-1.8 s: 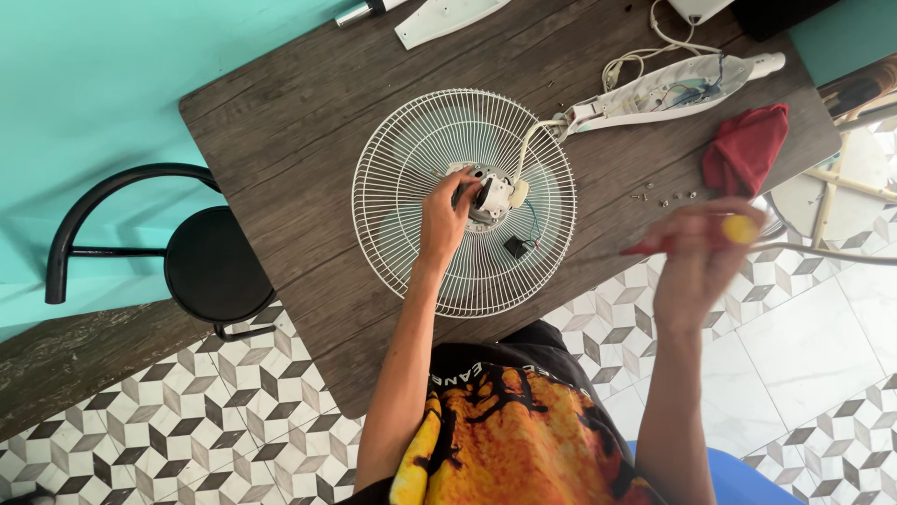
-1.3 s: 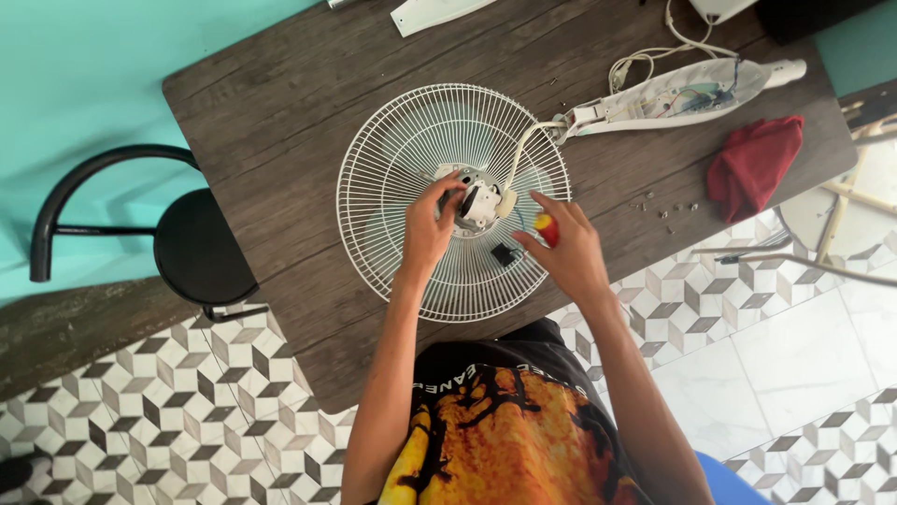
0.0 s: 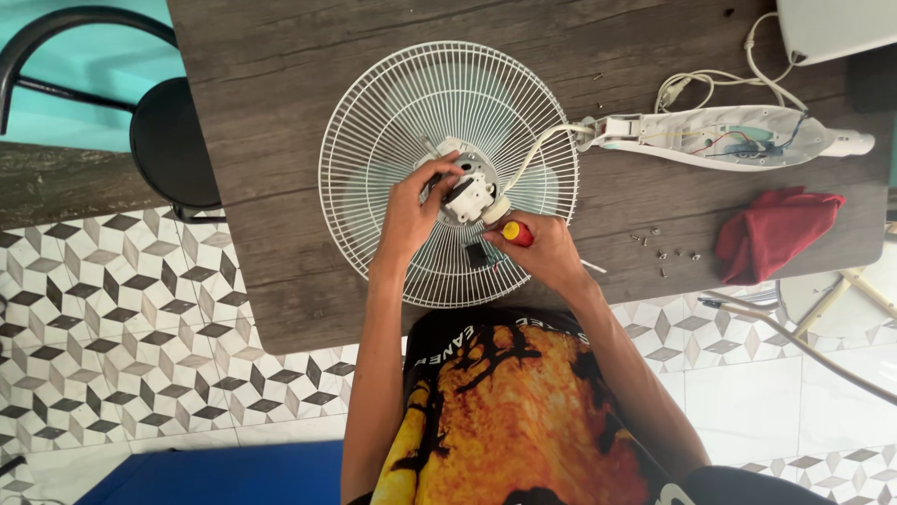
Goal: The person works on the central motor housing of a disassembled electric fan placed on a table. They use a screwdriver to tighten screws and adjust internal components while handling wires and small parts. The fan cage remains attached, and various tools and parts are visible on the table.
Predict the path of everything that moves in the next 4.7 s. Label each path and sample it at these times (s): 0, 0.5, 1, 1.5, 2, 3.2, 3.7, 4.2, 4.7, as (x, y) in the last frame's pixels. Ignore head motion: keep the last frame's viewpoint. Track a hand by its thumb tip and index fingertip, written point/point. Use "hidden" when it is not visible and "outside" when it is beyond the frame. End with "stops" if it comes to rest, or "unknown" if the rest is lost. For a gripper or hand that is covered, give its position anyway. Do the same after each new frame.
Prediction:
red and yellow screwdriver: (521, 236) (559, 250) (549, 234) (555, 234) (579, 203) (583, 204) (568, 197) (557, 207) (548, 210)
black capacitor with wires: (476, 255) (476, 255) (476, 255) (476, 255) (564, 189) (544, 171) (521, 185) (497, 198) (483, 198)
metal fan motor with white gearbox: (467, 192) (472, 195) (473, 200) (471, 199) (472, 193) (474, 195) (471, 194) (453, 177) (453, 177)
left hand: (452, 186)/(462, 173) (463, 186)/(473, 175) (461, 188)/(474, 179) (458, 181)/(470, 175) (458, 178)/(466, 171) (461, 190)/(470, 184) (461, 189)/(469, 178) (505, 219)/(497, 180) (488, 221)/(468, 191)
right hand: (488, 237)/(497, 229) (532, 231)/(522, 211) (522, 234)/(520, 210) (528, 240)/(531, 241) (551, 197)/(562, 188) (564, 211)/(562, 163) (549, 209)/(538, 189) (532, 217)/(518, 208) (503, 214)/(500, 184)

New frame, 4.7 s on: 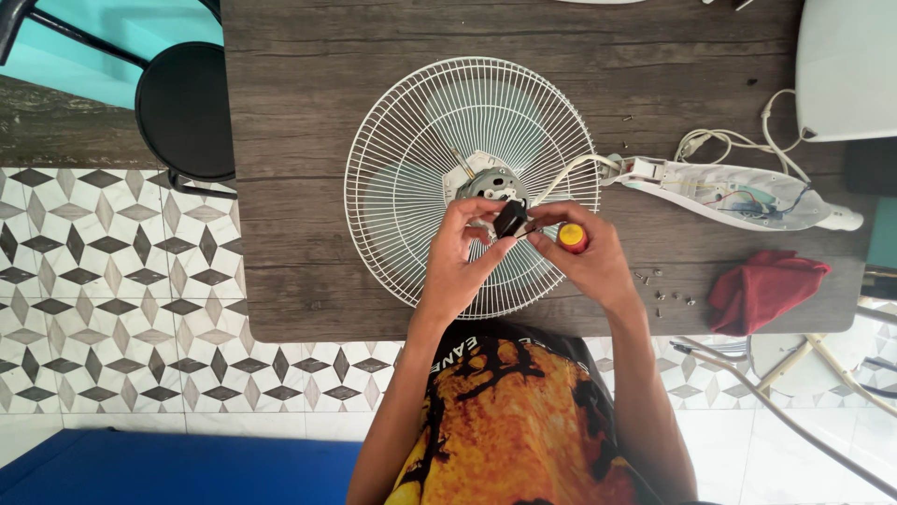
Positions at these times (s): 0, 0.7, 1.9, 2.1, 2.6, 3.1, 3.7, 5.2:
red and yellow screwdriver: (573, 241) (576, 238) (572, 180) (577, 179) (561, 182) (539, 187) (546, 187) (551, 191)
black capacitor with wires: (510, 219) (515, 192) (521, 164) (525, 162) (509, 166) (490, 180) stops
left hand: (513, 243)/(498, 210) (511, 212)/(508, 183) (500, 175)/(509, 156) (490, 205)/(496, 185) (477, 197)/(478, 186) (475, 209)/(478, 200) (472, 202)/(473, 197) (460, 208)/(464, 204)
right hand: (528, 238)/(529, 208) (534, 229)/(542, 196) (531, 179)/(530, 167) (537, 173)/(537, 168) (520, 177)/(518, 169) (500, 192)/(500, 171) (505, 189)/(497, 166) (510, 192)/(507, 173)

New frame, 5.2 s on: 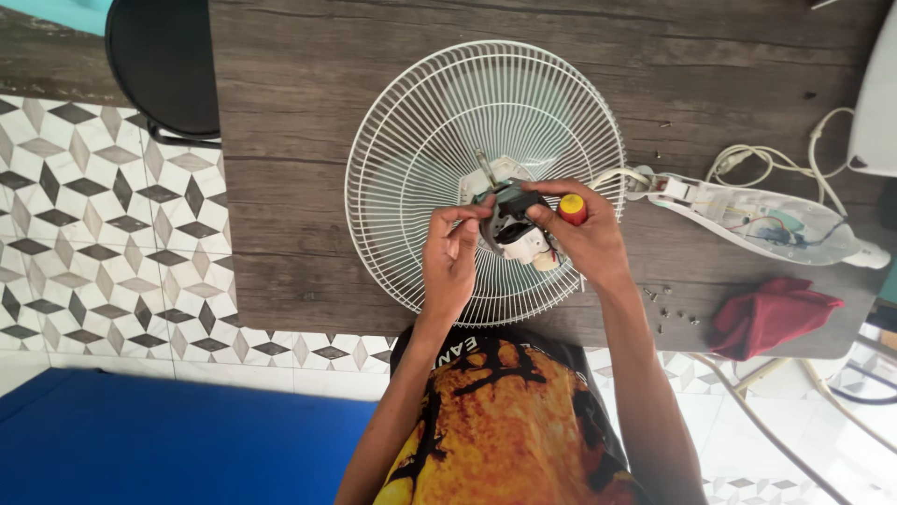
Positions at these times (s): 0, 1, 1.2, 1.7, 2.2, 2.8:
red and yellow screwdriver: (573, 215) (586, 240) (546, 254) (563, 246) (561, 302) (551, 322)
black capacitor with wires: (514, 202) (524, 217) (488, 240) (486, 226) (490, 231) (495, 213)
metal fan motor with white gearbox: (517, 229) (510, 218) (505, 210) (506, 203) (517, 205) (529, 223)
left hand: (473, 224)/(477, 217) (467, 223)/(477, 218) (466, 223)/(473, 215) (472, 225)/(475, 220) (475, 229)/(475, 228) (488, 214)/(486, 211)
right hand: (529, 211)/(527, 188) (538, 231)/(541, 202) (502, 250)/(499, 219) (521, 234)/(525, 208) (529, 273)/(548, 263) (537, 286)/(551, 281)

